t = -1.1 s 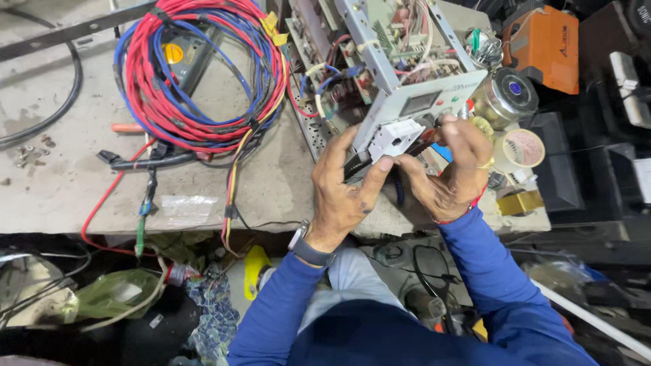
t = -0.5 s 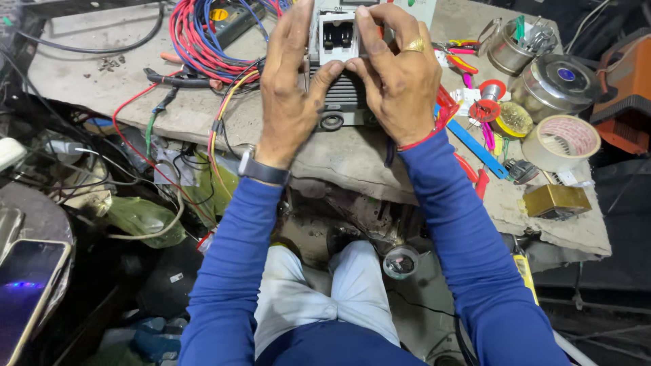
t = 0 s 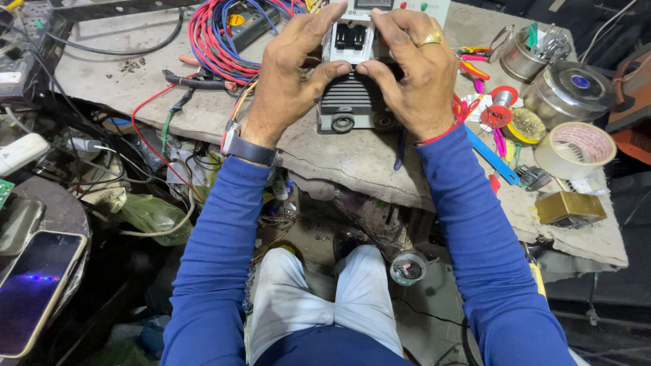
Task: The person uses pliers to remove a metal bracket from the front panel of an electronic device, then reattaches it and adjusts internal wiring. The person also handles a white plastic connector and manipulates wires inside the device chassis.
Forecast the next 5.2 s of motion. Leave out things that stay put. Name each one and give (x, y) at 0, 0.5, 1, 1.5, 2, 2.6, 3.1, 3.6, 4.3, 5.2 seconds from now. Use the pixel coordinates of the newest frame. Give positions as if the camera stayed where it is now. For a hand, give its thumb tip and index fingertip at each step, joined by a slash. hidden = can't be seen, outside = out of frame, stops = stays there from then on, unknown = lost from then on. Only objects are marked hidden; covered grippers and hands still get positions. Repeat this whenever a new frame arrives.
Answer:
white plastic switch housing: (351, 40) (353, 37) (361, 38) (368, 35) (360, 30) (365, 37) stops
left hand: (348, 69)/(340, 6) (351, 59)/(339, 1) (339, 39)/(337, 8) (329, 33)/outside (316, 31)/outside (259, 252)/(257, 251) (260, 279)/(256, 280) (222, 294)/(214, 298) (240, 313)/(227, 309) (320, 122)/(299, 111)
right hand: (361, 65)/(379, 17) (365, 58)/(396, 9) (359, 59)/(377, 25) (349, 54)/(352, 7) (347, 58)/outside (382, 237)/(387, 223) (393, 357)/(409, 357) (366, 286)/(384, 302) (393, 305)/(413, 321) (348, 64)/outside

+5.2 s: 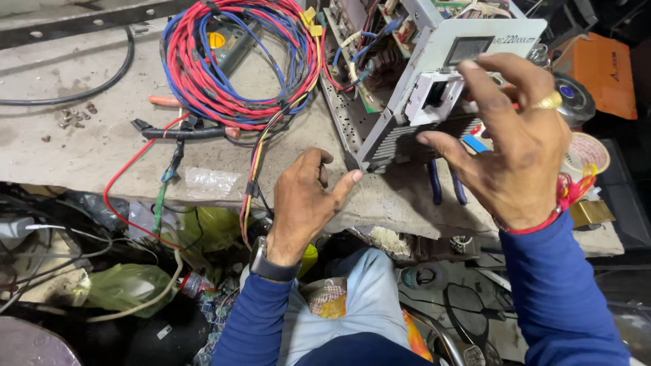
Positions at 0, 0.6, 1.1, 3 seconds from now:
left hand: (358, 175)/(327, 162) (352, 169)/(333, 159) (351, 167)/(333, 158) outside
right hand: (425, 131)/(468, 71) (435, 120)/(492, 55) (449, 125)/(520, 64) unknown

